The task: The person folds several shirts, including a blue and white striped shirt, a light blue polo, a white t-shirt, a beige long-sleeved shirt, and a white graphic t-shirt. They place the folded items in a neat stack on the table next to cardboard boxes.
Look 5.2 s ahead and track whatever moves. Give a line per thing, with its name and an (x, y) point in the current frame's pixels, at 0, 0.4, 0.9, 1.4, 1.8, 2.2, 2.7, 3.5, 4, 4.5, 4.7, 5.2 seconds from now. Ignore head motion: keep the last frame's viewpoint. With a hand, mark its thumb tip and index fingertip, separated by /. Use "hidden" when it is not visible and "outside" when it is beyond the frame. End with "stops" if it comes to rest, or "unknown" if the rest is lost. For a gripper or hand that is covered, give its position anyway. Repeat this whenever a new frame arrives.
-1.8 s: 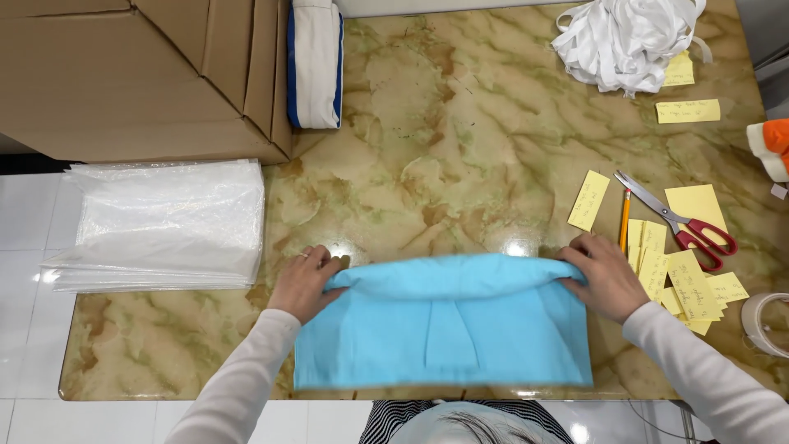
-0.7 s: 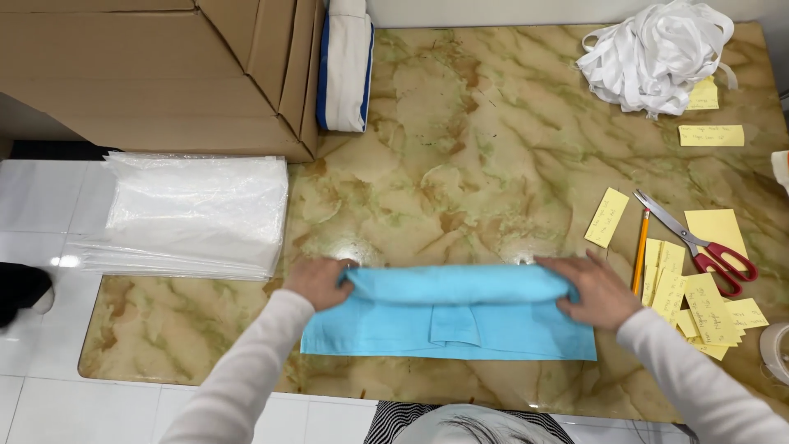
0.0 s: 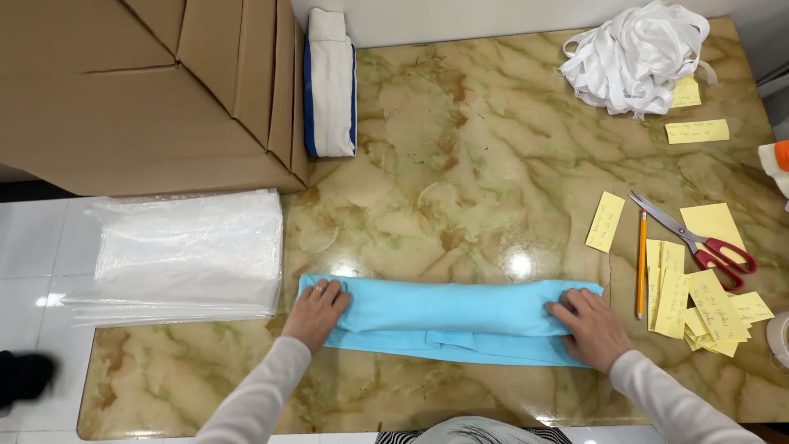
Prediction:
light blue polo shirt: (450, 317) (451, 316) (456, 352) (457, 363) (537, 340) (540, 332) (531, 301) (436, 130) (389, 76) (374, 81) stops
left hand: (332, 306)/(343, 296) (357, 313)/(350, 272) (368, 402)/(349, 366) (357, 396)/(349, 383) (568, 348)/(548, 342) (530, 355)/(539, 345) (488, 338)/(517, 294) (463, 202)/(444, 136) (409, 133)/(382, 79) (390, 110)/(385, 80) (421, 147)/(396, 105) (423, 211)/(416, 190)
right hand: (570, 333)/(550, 307) (547, 330)/(534, 277) (552, 373)/(562, 346) (449, 397)/(458, 351) (501, 343)/(479, 335) (524, 361)/(519, 361) (560, 294)/(590, 265) (448, 159)/(442, 134) (466, 154)/(477, 125) (536, 199)/(544, 172) (578, 184)/(573, 161) (718, 202)/(682, 179)

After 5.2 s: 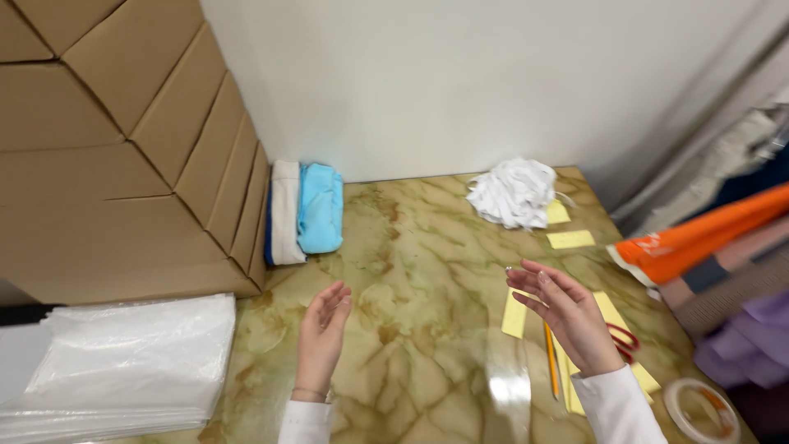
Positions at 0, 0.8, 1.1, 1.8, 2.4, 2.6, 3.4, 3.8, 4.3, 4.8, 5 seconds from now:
left hand: (346, 299)/(344, 284) outside outside unknown
right hand: (542, 278)/(523, 265) outside outside unknown

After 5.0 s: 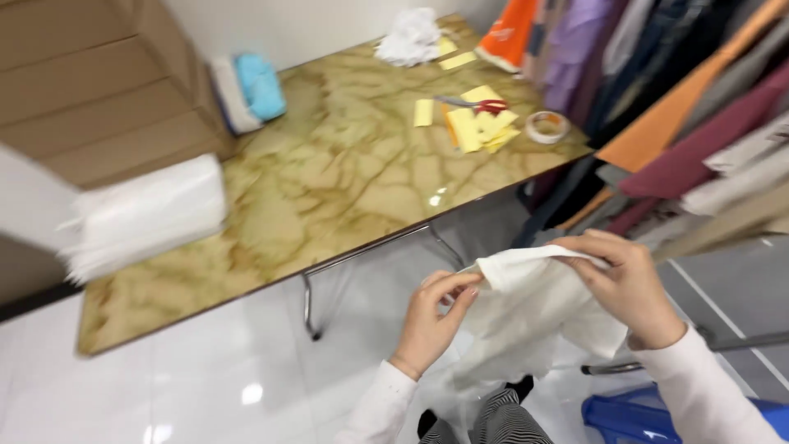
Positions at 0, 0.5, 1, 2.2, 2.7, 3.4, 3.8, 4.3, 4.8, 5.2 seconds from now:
white t-shirt: (536, 308) (418, 330) (421, 338) (341, 164) (346, 178) (335, 161) (348, 179) (342, 178) (346, 185) (342, 175)
left hand: (475, 291)/(483, 281) (420, 368)/(374, 344) (298, 365)/(302, 355) (205, 155)/(203, 164) (255, 169)/(252, 183) (232, 191)/(230, 207) (232, 213)/(220, 219) (281, 176)/(273, 167) (264, 189)/(256, 196) (258, 176)/(253, 174)
right hand: (563, 256)/(550, 245) (410, 289)/(409, 284) (494, 288)/(484, 272) (448, 59)/(453, 57) (387, 112)/(400, 117) (430, 107)/(435, 114) (438, 128)/(445, 129) (385, 135)/(387, 123) (403, 117)/(412, 113) (399, 117)/(401, 115)

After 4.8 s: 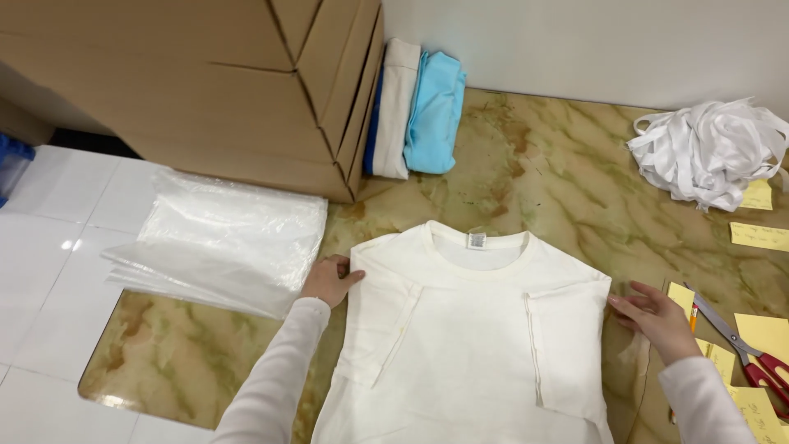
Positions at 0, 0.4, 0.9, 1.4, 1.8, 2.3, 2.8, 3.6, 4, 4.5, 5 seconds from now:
white t-shirt: (469, 352) (472, 342) (468, 378) (473, 395) (473, 400) (473, 424) (473, 414) (470, 418) (468, 425) (478, 417) (473, 393)
left hand: (362, 273)/(350, 265) (364, 256)/(359, 249) (376, 310)/(372, 281) (365, 353)/(357, 333) (365, 341)/(363, 319) (364, 381)/(356, 345) (360, 373)/(354, 344) (349, 383)/(350, 362) (360, 393)/(353, 362) (373, 390)/(356, 381) (353, 355)/(354, 336)
right hand: (614, 299)/(627, 285) (602, 283)/(607, 276) (589, 342)/(588, 307) (589, 380)/(585, 364) (583, 366)/(585, 350) (586, 420)/(602, 389) (594, 406)/(587, 396) (581, 429)/(586, 413) (573, 421)/(572, 390) (583, 427)/(598, 422) (590, 379)/(585, 367)

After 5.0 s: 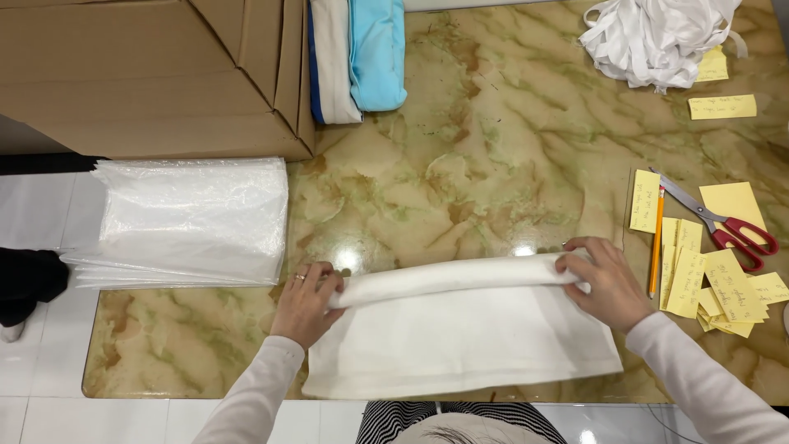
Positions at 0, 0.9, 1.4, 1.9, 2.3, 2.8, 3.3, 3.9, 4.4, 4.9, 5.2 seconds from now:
white t-shirt: (460, 318) (458, 315) (464, 293) (474, 288) (531, 254) (526, 245) (456, 114) (413, 35) (414, 54) stops
left hand: (340, 309)/(336, 290) (366, 335)/(344, 334) (364, 342)/(345, 315) (436, 279)/(416, 262) (537, 283)/(547, 252) (519, 301)/(516, 240) (472, 180)/(459, 135) (437, 98)/(427, 67) (404, 126)/(384, 90) (370, 227)/(371, 205) (371, 325)/(381, 297)
right hand: (569, 282)/(561, 271) (560, 315)/(575, 305) (550, 277)/(545, 250) (477, 294)/(462, 285) (507, 294)/(501, 295) (523, 248)/(525, 254) (467, 102)/(470, 120) (422, 25)/(429, 49) (515, 83)/(503, 82) (681, 229)/(664, 211) (686, 393)/(669, 363)

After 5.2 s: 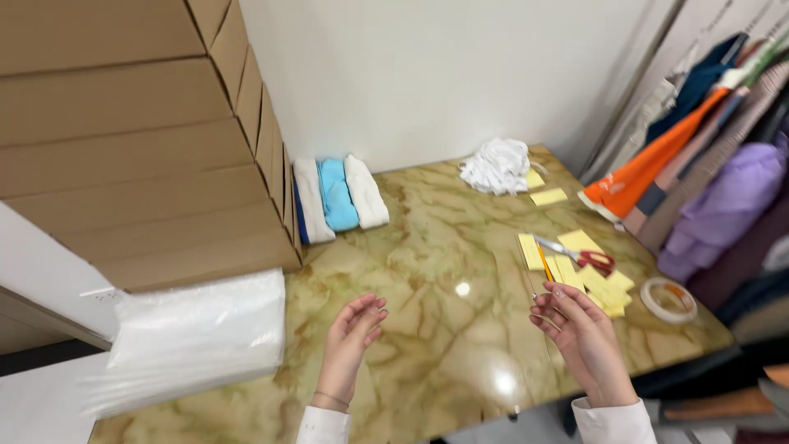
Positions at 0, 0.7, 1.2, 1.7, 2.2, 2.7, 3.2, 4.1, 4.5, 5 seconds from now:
left hand: (374, 309)/(376, 299) (499, 414)/(494, 394) outside outside outside outside outside outside outside outside
right hand: (558, 297)/(547, 289) outside outside outside outside outside outside outside outside outside

